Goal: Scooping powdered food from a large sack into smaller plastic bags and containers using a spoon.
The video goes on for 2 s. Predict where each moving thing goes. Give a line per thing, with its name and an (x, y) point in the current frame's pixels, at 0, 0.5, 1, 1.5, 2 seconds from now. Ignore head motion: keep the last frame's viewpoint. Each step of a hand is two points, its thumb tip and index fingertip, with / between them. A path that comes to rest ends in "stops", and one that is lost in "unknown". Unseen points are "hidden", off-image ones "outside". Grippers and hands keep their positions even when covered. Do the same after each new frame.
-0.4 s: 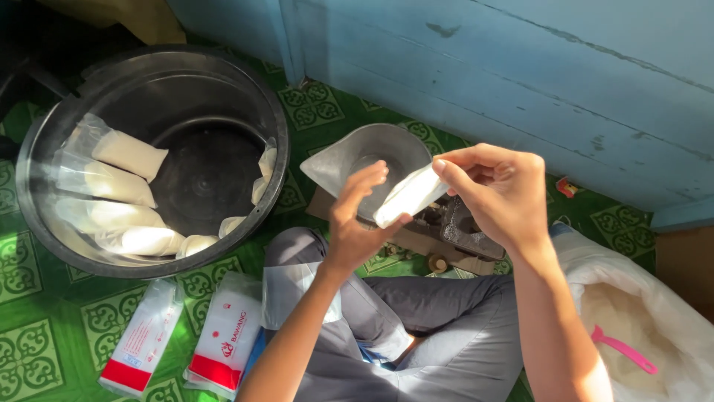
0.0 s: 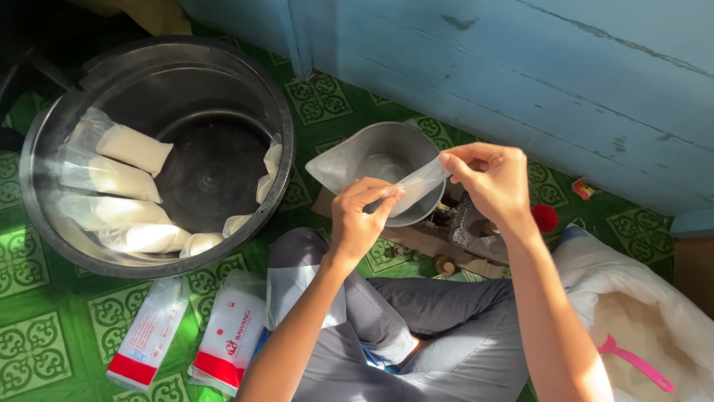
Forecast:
small clear plastic bag: (417, 186) (419, 193) (424, 198) (438, 197) (436, 202)
left hand: (402, 194)/(402, 191) (408, 210)/(414, 203) (436, 223)/(420, 186) (427, 201)/(434, 172) (424, 198)/(428, 166)
right hand: (447, 161)/(445, 156) (450, 183)/(452, 178) (453, 197)/(468, 175) (446, 210)/(465, 176) (443, 201)/(451, 179)

